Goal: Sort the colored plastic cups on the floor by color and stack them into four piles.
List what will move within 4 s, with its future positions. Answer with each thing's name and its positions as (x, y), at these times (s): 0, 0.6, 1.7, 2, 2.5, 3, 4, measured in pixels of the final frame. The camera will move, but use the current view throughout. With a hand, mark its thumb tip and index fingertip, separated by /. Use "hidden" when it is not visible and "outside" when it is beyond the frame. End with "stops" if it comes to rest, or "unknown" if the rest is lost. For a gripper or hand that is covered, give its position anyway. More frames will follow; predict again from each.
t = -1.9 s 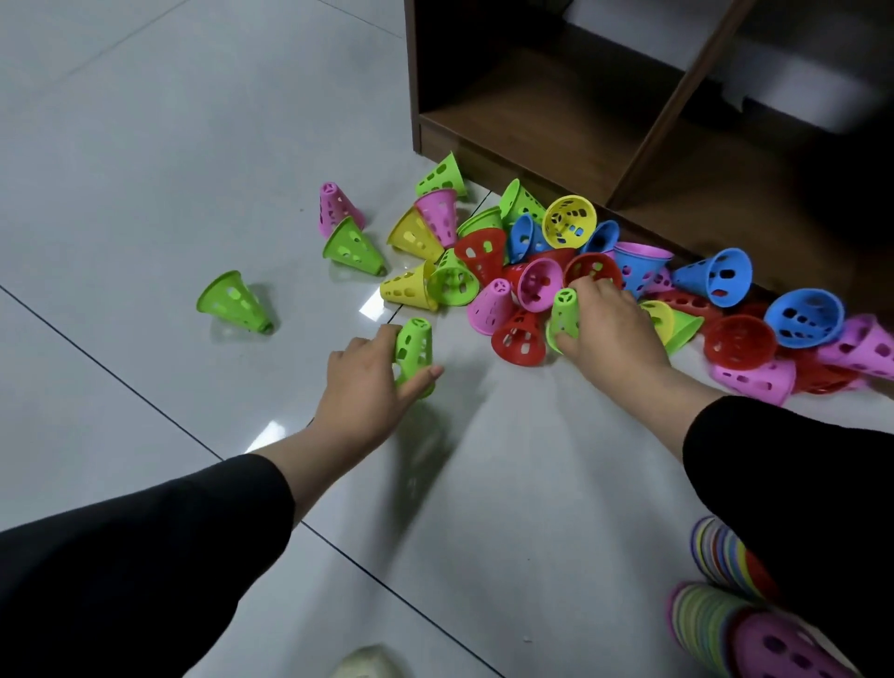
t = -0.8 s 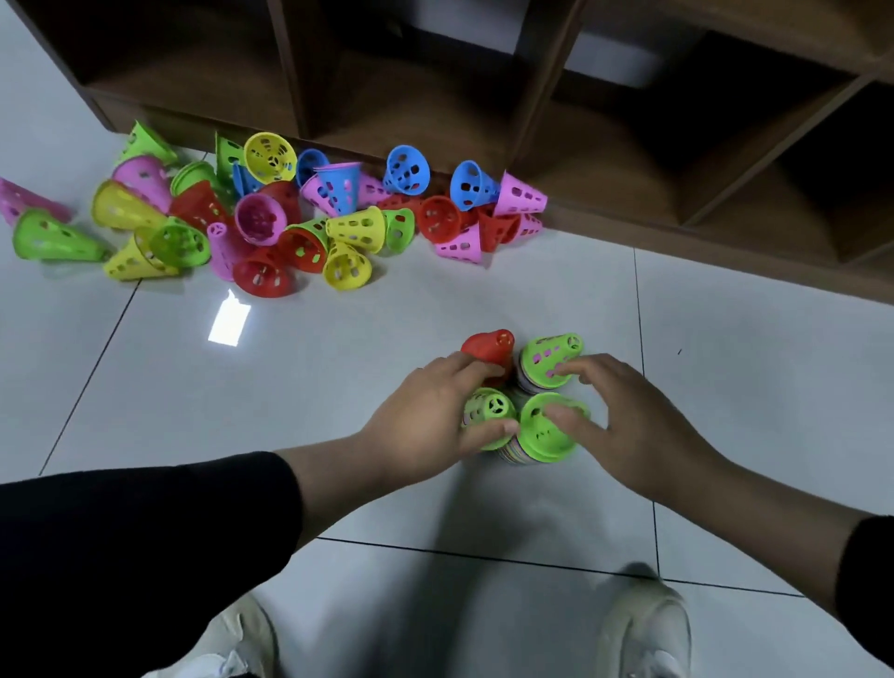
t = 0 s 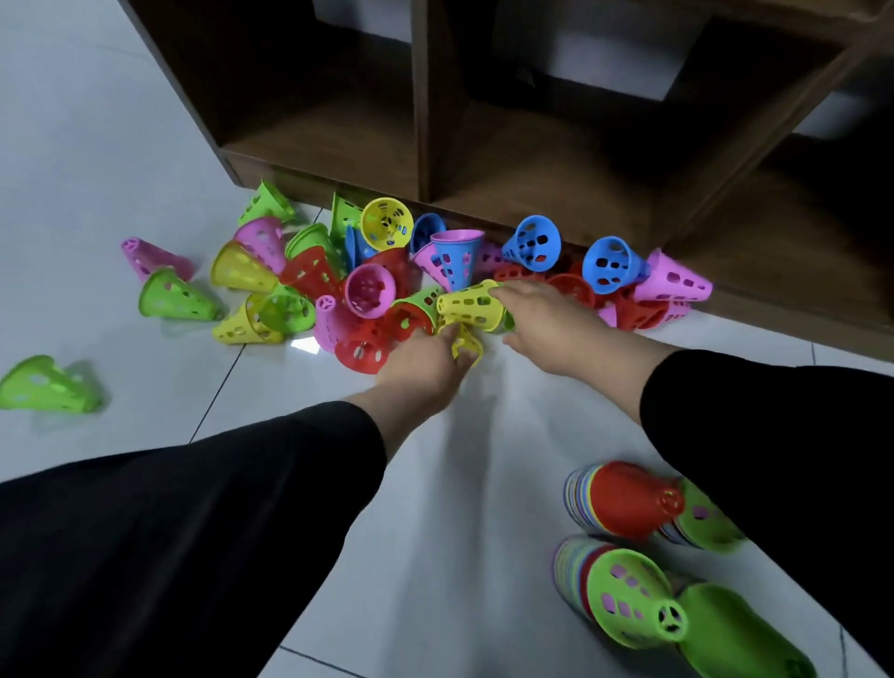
yellow plastic cup: (465, 345) (459, 355) (649, 473) (640, 491) (626, 501) stops
yellow plastic cup: (472, 306) (471, 330) (774, 496) (734, 520) (715, 515) stops
green plastic cup: (521, 313) (521, 313) (521, 313) (521, 313) (521, 313) (530, 325) (607, 448)
pink plastic cup: (606, 316) (606, 316) (606, 316) (606, 316) (606, 316) (589, 337) (853, 474)
left hand: (472, 347)/(455, 319) (473, 367)/(437, 340) (719, 542)/(693, 467) (733, 565)/(689, 472) (508, 359)/(536, 320) (511, 332)/(522, 317) (670, 527)/(667, 428)
right hand: (505, 333)/(493, 286) (477, 350)/(476, 300) (815, 565)/(826, 481) (791, 583)/(780, 488) (651, 378)/(645, 355) (610, 357)/(604, 363) (856, 500)/(889, 473)

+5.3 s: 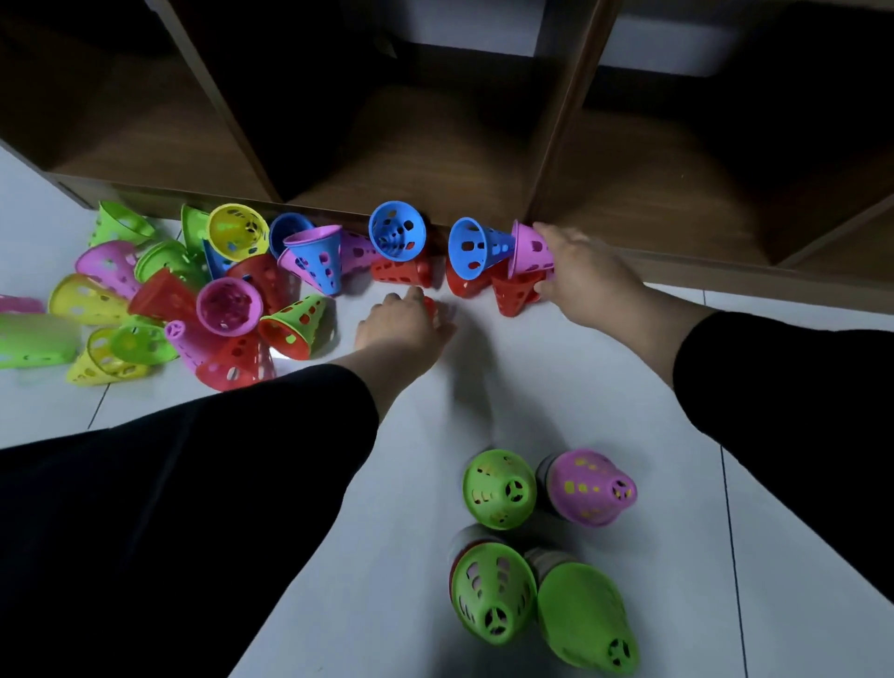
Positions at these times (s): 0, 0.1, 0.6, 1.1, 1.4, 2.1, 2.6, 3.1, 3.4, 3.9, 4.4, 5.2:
red plastic cup: (430, 309) (429, 316) (421, 332) (492, 467) (508, 475) (494, 488) (494, 488) (494, 488) (494, 488) (494, 488) (494, 488) hidden
pink plastic cup: (531, 250) (528, 252) (553, 250) (624, 491) (586, 485) (582, 489) (582, 489) (582, 489) (582, 489) (582, 489) (582, 489) hidden
blue plastic cup: (478, 247) (478, 247) (478, 247) (478, 247) (478, 247) (478, 247) (517, 267) (499, 311) (480, 316) (466, 379) (514, 493) (501, 492)
pink cup with red cup nested inside: (551, 288) (551, 288) (551, 288) (551, 288) (551, 288) (558, 291) (559, 296) (589, 304) (620, 344) (692, 441) (598, 485) (592, 496)
red plastic cup: (514, 292) (514, 292) (514, 292) (514, 292) (514, 292) (522, 320) (532, 318) (519, 379) (493, 392) outside stops
left hand: (459, 305)/(417, 302) (459, 315)/(417, 318) (435, 355)/(412, 338) (532, 541)/(514, 454) (533, 529)/(529, 451) (520, 326)/(505, 292) (532, 309)/(509, 281) (521, 349)/(489, 333) (494, 367)/(473, 343) (497, 412)/(453, 389) (496, 518)/(531, 449) (385, 419)/(349, 412)
right hand: (536, 283)/(540, 220) (535, 282)/(535, 227) (569, 275)/(574, 240) (667, 555)/(668, 506) (612, 517)/(623, 464) (602, 327)/(554, 293) (593, 309)/(572, 293) (609, 310)/(621, 296) (614, 348)/(658, 344) (670, 502)/(685, 415) (615, 535)/(593, 410) (495, 312)/(472, 273)

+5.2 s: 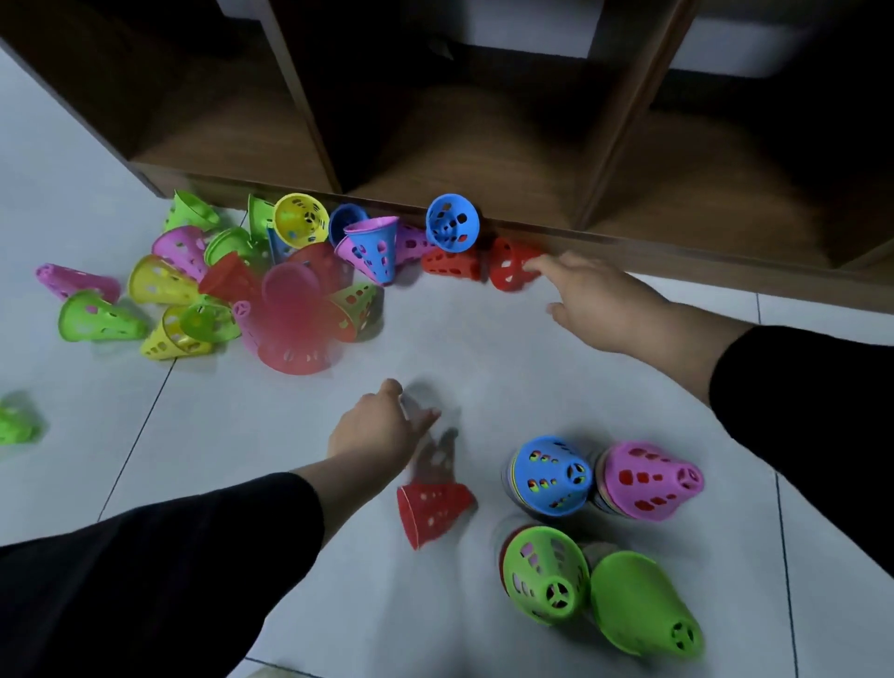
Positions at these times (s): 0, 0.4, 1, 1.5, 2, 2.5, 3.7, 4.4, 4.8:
red plastic cup: (433, 512) (433, 512) (448, 556) (439, 581) (507, 518) (576, 507) (558, 477) stops
red plastic cup: (513, 263) (507, 272) (567, 294) (706, 414) (717, 503) (648, 476) (651, 484) stops
green cup with red cup nested inside: (355, 309) (355, 309) (355, 309) (355, 309) (355, 309) (355, 309) (355, 306) (370, 314) (451, 301)
blue plastic cup: (453, 222) (453, 222) (453, 222) (453, 222) (453, 222) (453, 222) (449, 222) (460, 225) (565, 300)
left hand: (436, 404)/(399, 397) (435, 612)/(483, 519) (443, 553)/(458, 488) (464, 489)/(446, 490) (518, 412)/(503, 451) (607, 453)/(567, 403) (345, 334)/(325, 291) (346, 288)/(342, 277) (430, 267)/(434, 275)
right hand: (550, 304)/(529, 265) (529, 284)/(517, 269) (584, 313)/(589, 304) (678, 427)/(730, 417) (694, 554)/(691, 483) (657, 522)/(659, 455) (451, 251)/(458, 224) (484, 193)/(477, 200) (538, 255)/(553, 260)

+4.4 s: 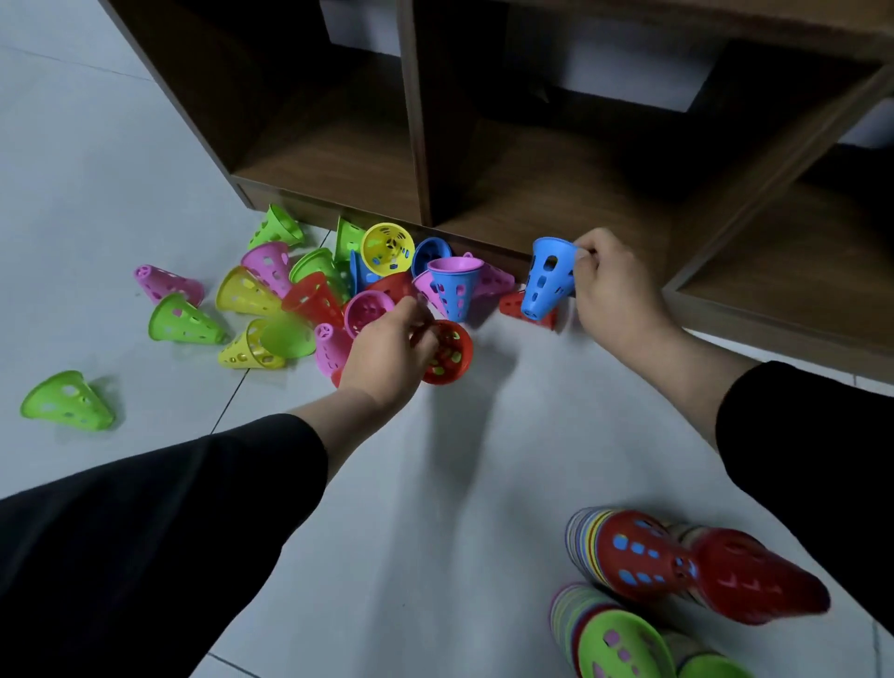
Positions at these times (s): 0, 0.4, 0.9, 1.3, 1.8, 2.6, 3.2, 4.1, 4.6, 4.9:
green cup with red cup nested inside: (444, 351) (554, 364) (709, 476) (626, 523) (628, 541) (644, 565) stops
blue plastic cup: (550, 275) (703, 393) (876, 595) outside (816, 605) (747, 586) stops
blue cup with pink cup nested inside: (455, 285) (455, 285) (455, 285) (455, 285) (455, 285) (455, 285) (458, 277) (528, 347) (610, 658) (640, 665)
red plastic cup: (527, 309) (527, 309) (527, 309) (527, 309) (527, 309) (527, 309) (527, 309) (730, 293) outside outside
left hand: (430, 326)/(426, 314) (545, 329)/(549, 339) (806, 538)/(708, 437) (686, 588)/(633, 461) (622, 595)/(677, 479) (542, 458)/(527, 396) (452, 291)/(438, 255) (577, 336)/(519, 329) outside outside/(729, 646)
right hand: (584, 249)/(574, 255) (680, 342)/(689, 345) (845, 575)/(874, 458) outside (849, 659)/(824, 511) (666, 465)/(645, 443) (548, 311)/(543, 301) (722, 265)/(739, 280) outside/(811, 661) outside

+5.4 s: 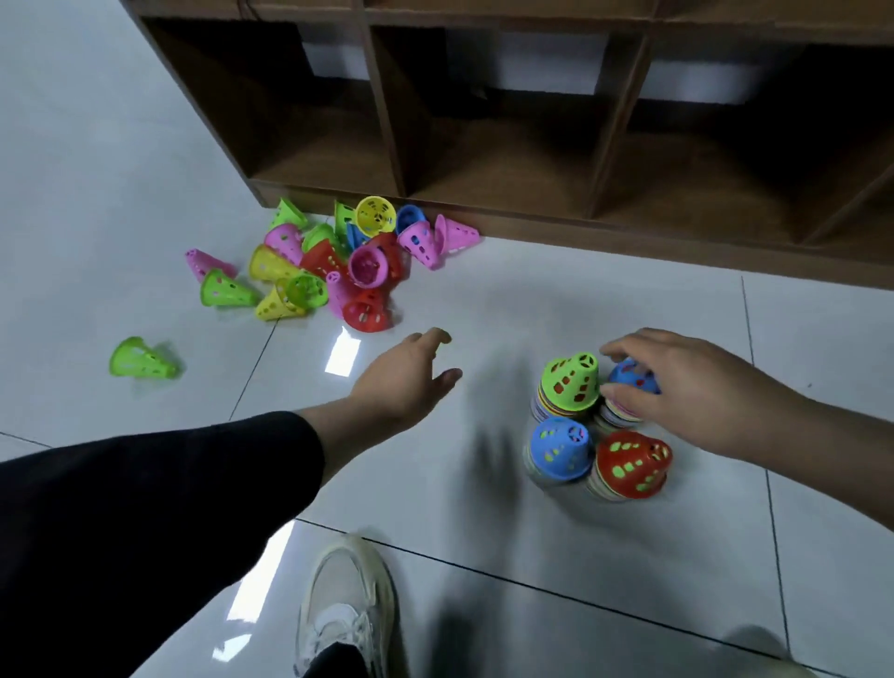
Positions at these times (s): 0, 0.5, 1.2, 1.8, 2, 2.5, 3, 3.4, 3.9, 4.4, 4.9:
red plastic cup: (367, 310) (376, 312) (388, 315) (432, 275) (505, 284) (585, 370) (576, 378) stops
pink plastic cup: (420, 243) (420, 243) (426, 266) (497, 206) (664, 242) (666, 381) (647, 385) stops
red cup with pink cup nested inside: (367, 267) (367, 267) (367, 267) (367, 267) (367, 267) (367, 267) (367, 267) (377, 278) (397, 284) (416, 277) (533, 338)
pink plastic cup: (455, 235) (455, 235) (455, 235) (455, 235) (455, 235) (455, 235) (455, 235) (455, 235) (439, 236) (482, 235) (690, 306)
left hand: (459, 370)/(445, 337) (370, 304)/(347, 296) (393, 318)/(368, 301) (449, 261)/(436, 263) (523, 281)/(510, 264) (598, 391)/(612, 349) (480, 314)/(475, 294) (359, 303)/(372, 271) (380, 285)/(388, 275) (425, 288)/(403, 277) (544, 362)/(554, 296)
right hand: (603, 388)/(598, 355) (451, 279)/(456, 249) (432, 254)/(425, 231) (490, 190)/(506, 195) (633, 243)/(648, 210) (669, 401)/(651, 311) (594, 328)/(588, 312) (489, 258)/(470, 238) (468, 238)/(433, 225) (480, 238)/(488, 229) (679, 339)/(667, 273)

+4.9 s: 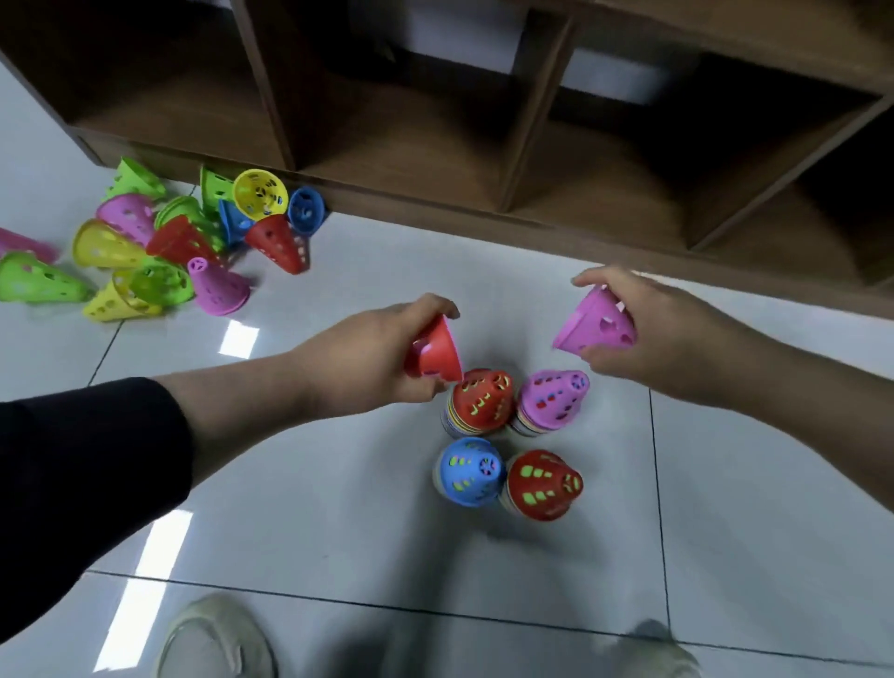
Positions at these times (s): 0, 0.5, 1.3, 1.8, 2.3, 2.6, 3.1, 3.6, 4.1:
red cup with pink cup nested inside: (434, 350) (481, 396) (495, 401) (495, 401) (495, 401) (495, 401) (495, 401) hidden hidden
pink plastic cup: (595, 323) (612, 372) (542, 399) (542, 399) (542, 399) (542, 399) (542, 399) (542, 399) hidden
pink plastic cup: (217, 285) (217, 285) (217, 285) (222, 281) (228, 333) (229, 308) (357, 275) (508, 397) (466, 389)
red plastic cup: (278, 242) (278, 242) (278, 242) (269, 243) (273, 247) (293, 290) (478, 202) (561, 380) (526, 393)
left hand: (444, 385)/(455, 308) (480, 405)/(533, 343) (262, 331)/(248, 288) (213, 291)/(204, 231) (214, 319)/(201, 298) (229, 299)/(204, 278) (365, 277)/(352, 253) (509, 412)/(520, 368) (309, 329)/(298, 295)
right hand: (583, 359)/(573, 285) (614, 396)/(589, 314) (360, 305)/(359, 287) (261, 254)/(254, 203) (274, 257)/(260, 202) (275, 288)/(300, 264) (469, 234)/(473, 155) (552, 402)/(552, 359) (445, 320)/(440, 290)

